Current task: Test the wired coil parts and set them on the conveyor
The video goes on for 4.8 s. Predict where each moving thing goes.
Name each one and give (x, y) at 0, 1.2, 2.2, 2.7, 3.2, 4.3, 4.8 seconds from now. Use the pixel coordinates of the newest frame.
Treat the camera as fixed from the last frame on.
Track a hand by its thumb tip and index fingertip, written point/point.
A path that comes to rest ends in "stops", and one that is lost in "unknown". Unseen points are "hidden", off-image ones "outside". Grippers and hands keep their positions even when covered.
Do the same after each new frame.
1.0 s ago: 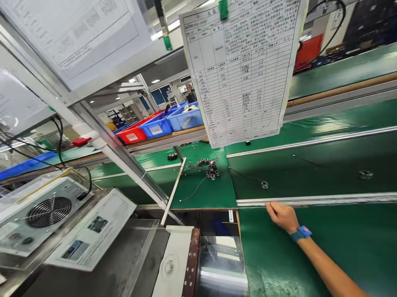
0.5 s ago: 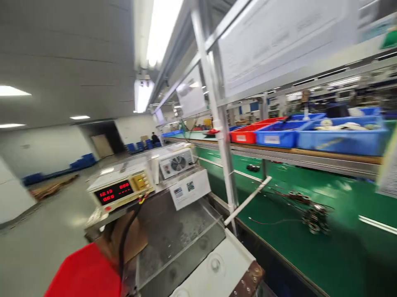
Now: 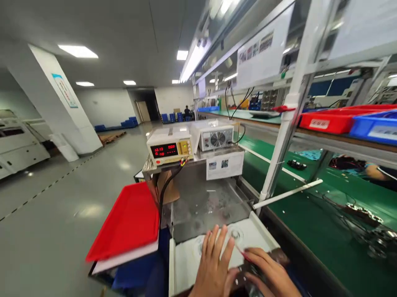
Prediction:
left hand: (228, 261)/(229, 239) (199, 263)/(203, 273) (211, 263)/(208, 269) (213, 264)/(210, 273) unknown

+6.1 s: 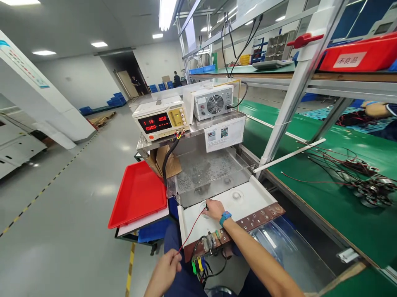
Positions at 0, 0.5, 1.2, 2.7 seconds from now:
left hand: (182, 251)/(181, 261) (217, 250)/(220, 261) (219, 221)/(216, 218) (216, 226)/(214, 224)

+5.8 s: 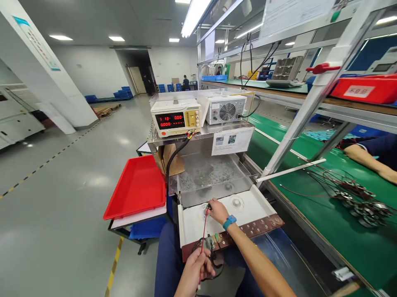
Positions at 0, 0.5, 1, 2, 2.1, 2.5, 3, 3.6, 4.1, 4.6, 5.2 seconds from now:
left hand: (207, 249)/(210, 255) (205, 246)/(212, 259) (209, 227)/(213, 231) (216, 225)/(215, 230) stops

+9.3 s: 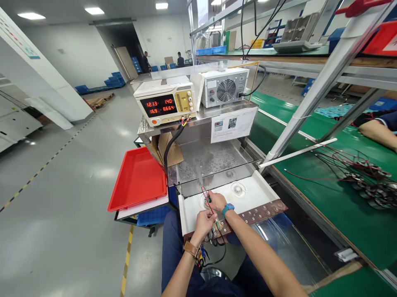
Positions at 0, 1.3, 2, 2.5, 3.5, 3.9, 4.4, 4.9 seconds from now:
wired coil part: (210, 199) (210, 198) (209, 198) (209, 199) (213, 192) (263, 191) (388, 199) hidden
left hand: (216, 214)/(216, 218) (218, 213)/(216, 219) (218, 214)/(216, 219) (218, 214)/(215, 219) (221, 210)/(221, 216) (248, 197)/(244, 193) (248, 199)/(241, 197) (249, 213)/(243, 209)
right hand: (207, 202)/(208, 196) (206, 202)/(208, 196) (206, 202)/(208, 196) (206, 202)/(208, 197) (210, 193)/(213, 191) (260, 189)/(263, 190) (380, 198)/(394, 205) outside

